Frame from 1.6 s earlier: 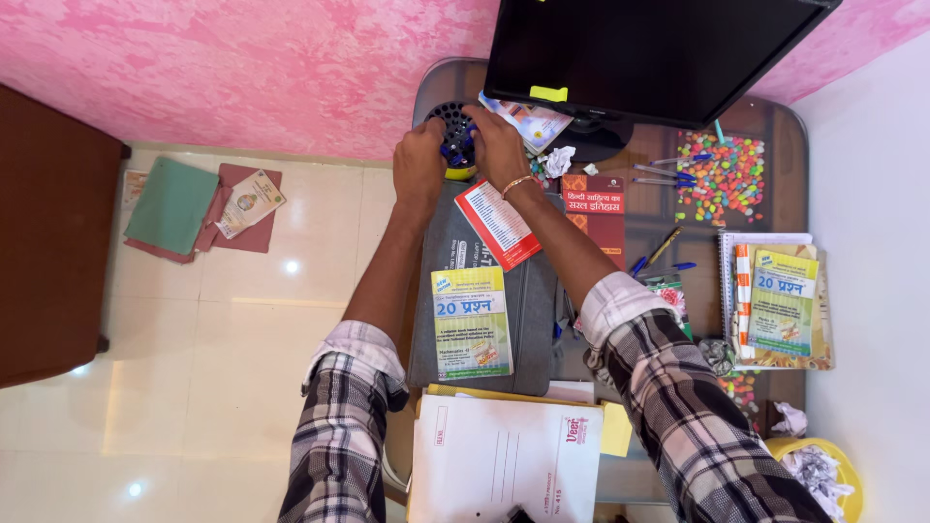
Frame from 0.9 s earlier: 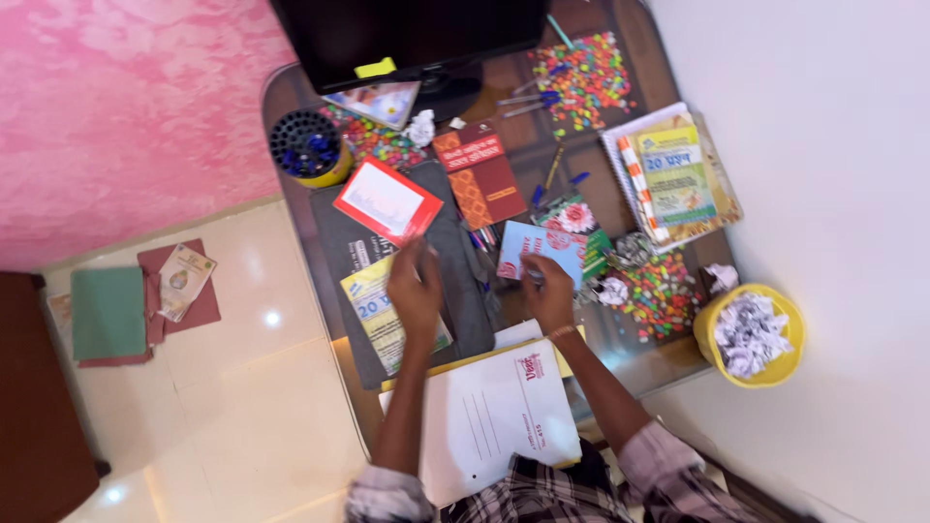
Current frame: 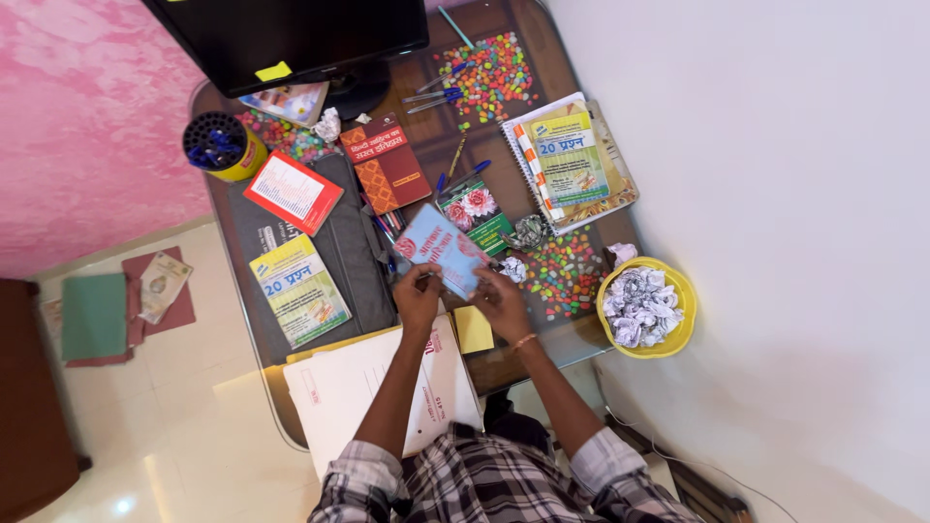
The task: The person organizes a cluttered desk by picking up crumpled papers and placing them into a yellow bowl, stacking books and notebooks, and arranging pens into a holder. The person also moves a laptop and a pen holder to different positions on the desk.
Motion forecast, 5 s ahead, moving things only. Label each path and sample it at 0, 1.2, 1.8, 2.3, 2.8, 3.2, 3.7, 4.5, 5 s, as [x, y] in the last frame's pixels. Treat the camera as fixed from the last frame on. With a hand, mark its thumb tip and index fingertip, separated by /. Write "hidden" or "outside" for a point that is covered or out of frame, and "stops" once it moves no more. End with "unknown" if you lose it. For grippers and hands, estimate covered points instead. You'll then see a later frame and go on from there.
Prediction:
light blue book: [443, 251] [567, 160] stops
crumpled green-gray paper ball: [529, 232] [553, 230] [619, 281] [641, 317] [661, 330] stops
blue ballpoint pen: hidden hidden hidden hidden hidden [388, 251] [382, 233] [196, 250] [90, 153]
red-tipped pen: hidden hidden hidden hidden hidden hidden [401, 229] [287, 211] [153, 141]
left hand: [437, 276]/[438, 270] [538, 230]/[535, 200] [635, 293]/[636, 264] [643, 351]/[662, 330] [609, 337]/[624, 313] [424, 279]/[418, 270] [397, 250]/[389, 247] [222, 263]/[196, 239] [116, 155]/[94, 144]
right hand: [470, 296]/[474, 275] [586, 226]/[583, 206] [642, 309]/[654, 276] [660, 367]/[661, 339] [650, 344]/[662, 323] [467, 275]/[463, 267] [404, 237]/[411, 229] [284, 223]/[273, 190] [143, 138]/[119, 121]

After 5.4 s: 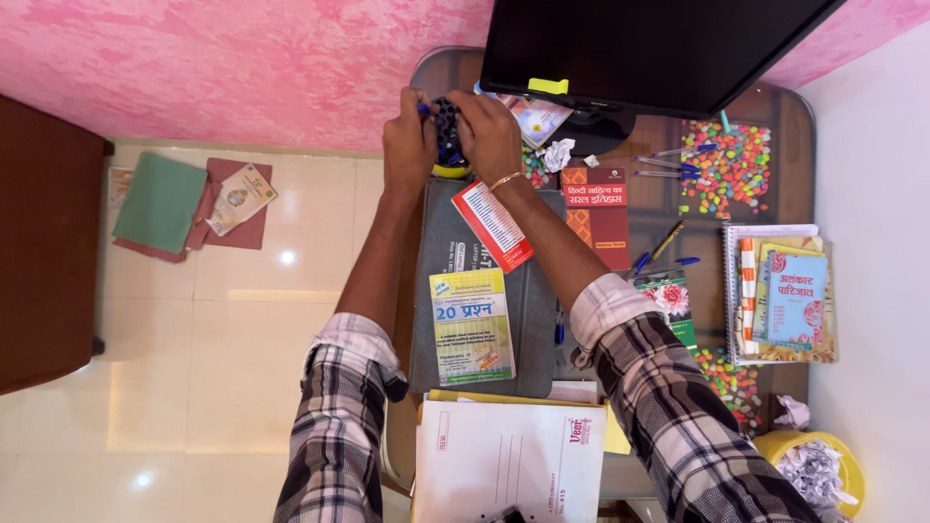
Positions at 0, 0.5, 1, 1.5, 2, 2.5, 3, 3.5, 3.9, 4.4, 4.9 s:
green book with pink flowers: [667, 308] [667, 308] [666, 316] [690, 318] [790, 348] [812, 300] stops
crumpled white paper ball: [681, 381] [681, 381] [681, 381] [681, 381] [681, 381] [681, 381] [705, 394] [875, 521] [857, 482] [895, 519] hidden
crumpled gray newspaper ball: [639, 341] [639, 341] [639, 341] [639, 341] [639, 341] [639, 341] [650, 345] [844, 476] [818, 454] [821, 470] [821, 470]
black pen: hidden hidden hidden hidden [654, 348] [654, 348] [654, 348] [654, 348] [654, 348] [654, 348] [630, 329]
slim pink and black pen: hidden hidden hidden hidden hidden hidden hidden hidden hidden [637, 308] [589, 282]
left hand: [426, 117]/[421, 95] [453, 161]/[446, 120] [625, 367]/[629, 340] [670, 354]/[693, 320] [769, 353]/[775, 333] [772, 347]/[781, 315] [688, 394]/[696, 381] outside/[885, 518] [844, 511]/[845, 504] [666, 357]/[666, 346] [591, 291]/[591, 277]
right hand: [461, 118]/[454, 97] [550, 182]/[557, 163] [695, 368]/[714, 351] [728, 352]/[743, 338] [876, 406]/outside [835, 337]/[839, 324] [721, 422]/[727, 395] outside [858, 518]/[862, 496] [712, 396]/[718, 382] [620, 335]/[635, 324]

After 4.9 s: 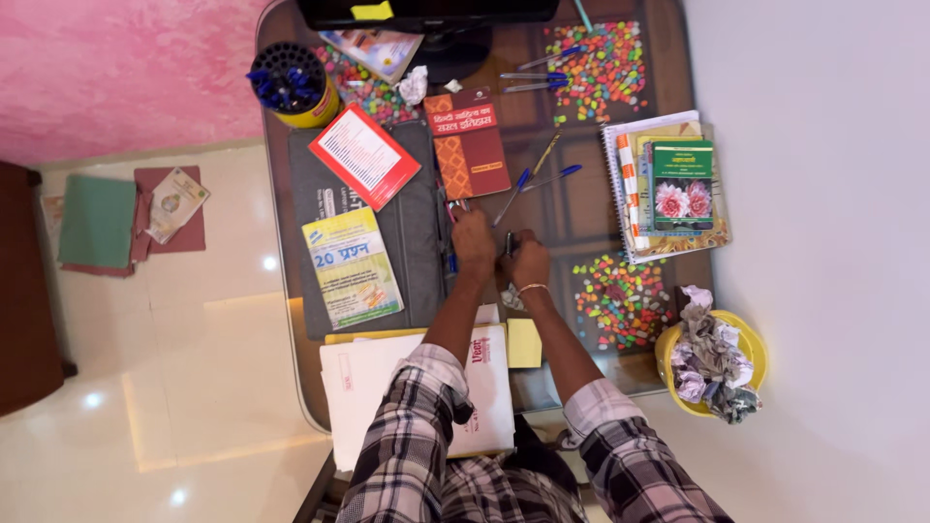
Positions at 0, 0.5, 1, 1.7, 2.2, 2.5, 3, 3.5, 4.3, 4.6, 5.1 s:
yellow '20' booklet: [352, 267] [352, 267] [352, 267] [352, 267] [352, 267] [352, 267] [353, 291] [479, 286] [680, 181] [675, 173] [675, 173]
black pen: [509, 247] [430, 200] [245, 56] [244, 61] hidden hidden hidden hidden hidden hidden hidden
slim pink and black pen: [461, 211] [361, 228] [188, 76] [207, 62] hidden hidden hidden hidden hidden hidden hidden
left hand: [474, 221]/[471, 208] [369, 229]/[342, 188] [194, 88]/[187, 59] [217, 67]/[211, 47] [237, 74]/[224, 34] [224, 127]/[200, 93] [333, 310]/[296, 295] [440, 296]/[436, 279] [656, 222]/[664, 196] [614, 247]/[614, 224] [509, 325]/[510, 302]
right hand: [505, 256]/[515, 242] [426, 191]/[437, 151] [249, 57]/[236, 35] [258, 64]/[243, 49] [350, 132]/[352, 107] [382, 220]/[382, 206] [386, 301]/[388, 263] [502, 324]/[516, 271] [696, 210]/[698, 187] [687, 242]/[689, 224] [541, 327]/[546, 291]

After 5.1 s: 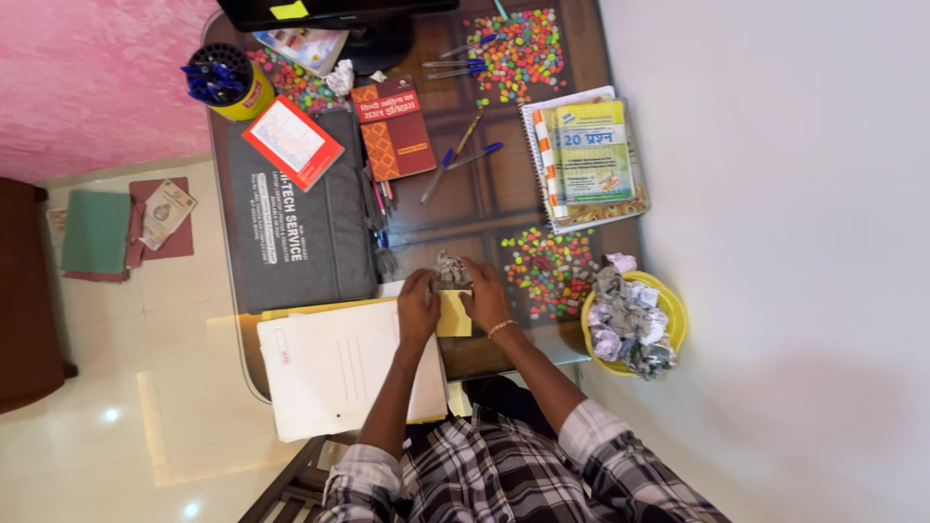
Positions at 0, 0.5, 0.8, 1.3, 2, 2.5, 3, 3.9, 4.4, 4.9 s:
crumpled gray newspaper ball: [452, 270] [498, 278] [615, 312] [634, 294] stops
blue-capped clear pen: [437, 174] [437, 174] [437, 174] [437, 174] [437, 174] [423, 170] [251, 144] [177, 45] [175, 39] hidden
blue-capped clear pen: [477, 155] [477, 155] [477, 155] [477, 155] [477, 155] [464, 162] [387, 114] [192, 41] [184, 44] [184, 44]
left hand: [432, 293]/[431, 272] [481, 294]/[493, 267] [588, 329]/[621, 304] [628, 304]/[642, 287] [441, 182]/[438, 170] [424, 181]/[418, 150] [253, 138]/[253, 128] [162, 37]/[160, 23] [160, 45]/[161, 24] [134, 66]/[121, 51]
right hand: [463, 295]/[464, 260] [505, 298]/[505, 268] [618, 338]/[632, 309] [634, 304]/[642, 286] [498, 175]/[505, 167] [467, 157]/[481, 148] [384, 122]/[388, 97] [218, 51]/[206, 34] [239, 60]/[231, 31] [274, 114]/[270, 85]

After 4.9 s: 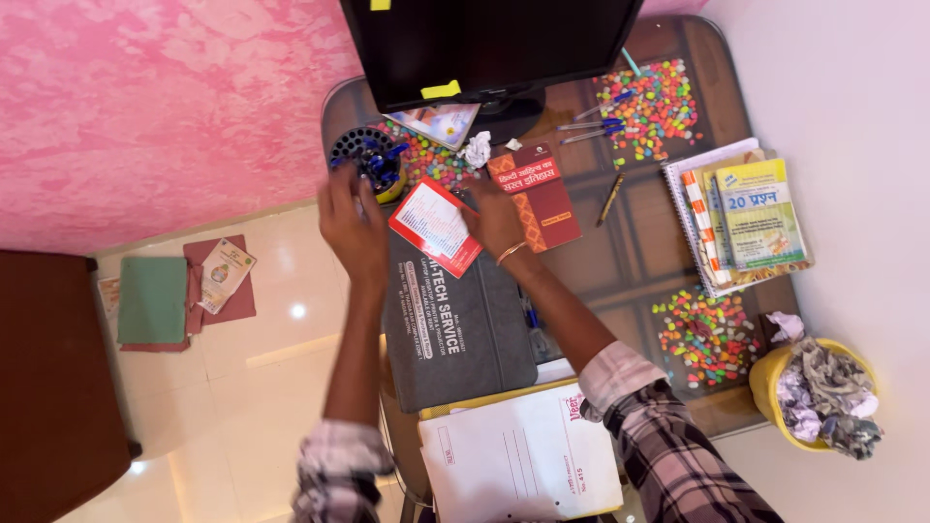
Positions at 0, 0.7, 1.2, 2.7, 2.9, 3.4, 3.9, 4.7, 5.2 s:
red-orange booklet: [437, 225] [430, 240] [419, 228] [769, 214] stops
maroon book: [535, 198] [533, 196] [545, 202] [793, 199] stops
gold and black pen: [610, 198] [610, 198] [610, 198] [610, 198] [610, 198] [613, 180] [603, 214] [586, 295] [475, 273]
blue-capped clear pen: [591, 134] [591, 134] [591, 134] [591, 134] [591, 134] [596, 130] [584, 199] [560, 287] [405, 281]
blue-capped clear pen: [590, 125] [590, 125] [590, 125] [590, 125] [590, 125] [598, 120] [606, 194] [584, 240] [584, 240]
left hand: [363, 186]/[354, 172] [478, 254]/[434, 223] [439, 253]/[419, 225] [709, 259]/[699, 249] [656, 244]/[652, 234] [583, 139]/[588, 114] [591, 227]/[589, 220] [575, 315]/[574, 306] [408, 289]/[400, 278]
right hand: [463, 209]/[463, 181] [536, 239]/[569, 197] [570, 227]/[571, 211] [778, 270]/[781, 258] [700, 241]/[701, 236] [595, 195]/[615, 194] [609, 220]/[610, 217] [576, 303]/[577, 288] [467, 272]/[468, 261]

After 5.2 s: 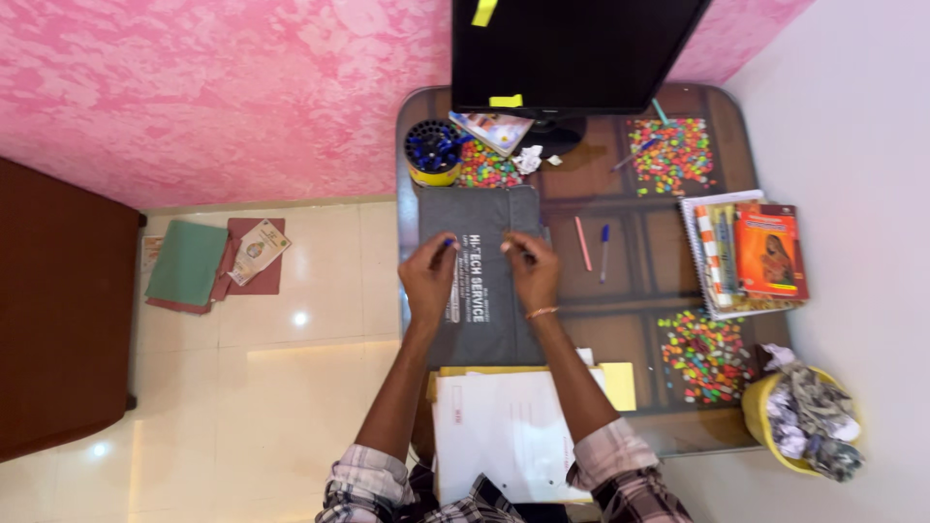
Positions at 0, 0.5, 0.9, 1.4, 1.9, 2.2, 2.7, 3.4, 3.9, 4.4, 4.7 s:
yellow sticky note pad: [618, 386] [618, 386] [618, 386] [618, 386] [618, 386] [618, 386] [618, 386] [618, 386] [618, 386] [606, 384] [655, 361]
gold and black pen: [511, 247] [444, 135] [462, 145] [456, 152] [458, 157] [452, 149] hidden hidden hidden hidden hidden
blue-capped clear pen: [449, 244] [411, 147] [409, 149] hidden hidden hidden hidden hidden hidden hidden hidden
left hand: [455, 244]/[450, 234] [404, 140]/[402, 128] [409, 158]/[411, 141] [401, 241]/[398, 232] [407, 267]/[407, 260] [417, 268]/[415, 260] [430, 264]/[429, 258] [593, 287]/[592, 262] [594, 324]/[595, 289] [593, 338]/[589, 325] [652, 358]/[649, 338]
right hand: [505, 244]/[508, 235] [447, 134]/[448, 109] [465, 142]/[465, 132] [463, 149]/[457, 134] [464, 151]/[460, 142] [457, 145]/[453, 135] [472, 176]/[477, 135] [600, 272]/[610, 255] [596, 371]/[601, 338] [610, 402]/[614, 363] [673, 355]/[679, 344]

